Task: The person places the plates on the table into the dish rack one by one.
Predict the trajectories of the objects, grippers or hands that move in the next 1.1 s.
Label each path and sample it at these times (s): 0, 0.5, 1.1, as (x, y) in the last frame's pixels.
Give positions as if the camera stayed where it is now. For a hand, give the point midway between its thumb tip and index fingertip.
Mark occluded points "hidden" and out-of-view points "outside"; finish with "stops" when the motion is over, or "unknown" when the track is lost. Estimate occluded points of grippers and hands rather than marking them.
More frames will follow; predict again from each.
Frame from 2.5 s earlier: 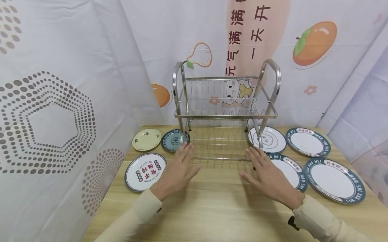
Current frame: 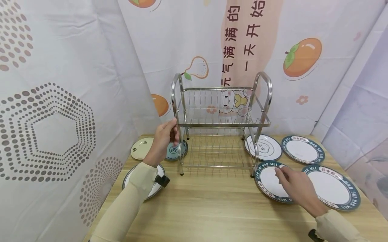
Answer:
right hand: (278, 176) (299, 175) (319, 176)

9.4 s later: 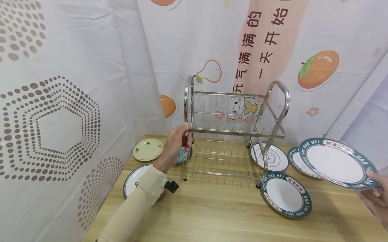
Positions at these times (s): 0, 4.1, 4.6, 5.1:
white plate with teal lettered rim: (338, 163) (304, 123) (300, 117) (295, 111)
right hand: (370, 177) (338, 130) (332, 125) (327, 118)

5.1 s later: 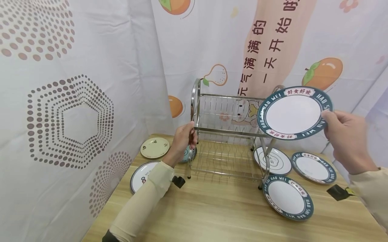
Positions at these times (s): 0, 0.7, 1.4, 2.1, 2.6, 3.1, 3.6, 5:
white plate with teal lettered rim: (295, 113) (288, 104) (277, 102) (272, 108) stops
right hand: (325, 121) (321, 112) (298, 109) (287, 114) (289, 116) (284, 118) (299, 125) (313, 163)

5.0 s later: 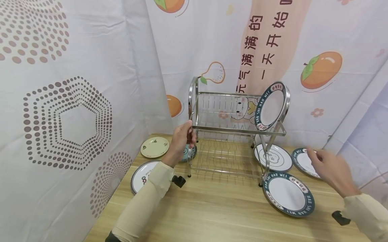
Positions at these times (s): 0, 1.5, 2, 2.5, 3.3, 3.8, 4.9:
white plate with teal lettered rim: (288, 194) (288, 194) (288, 194) (289, 195) (293, 194) hidden (305, 186)

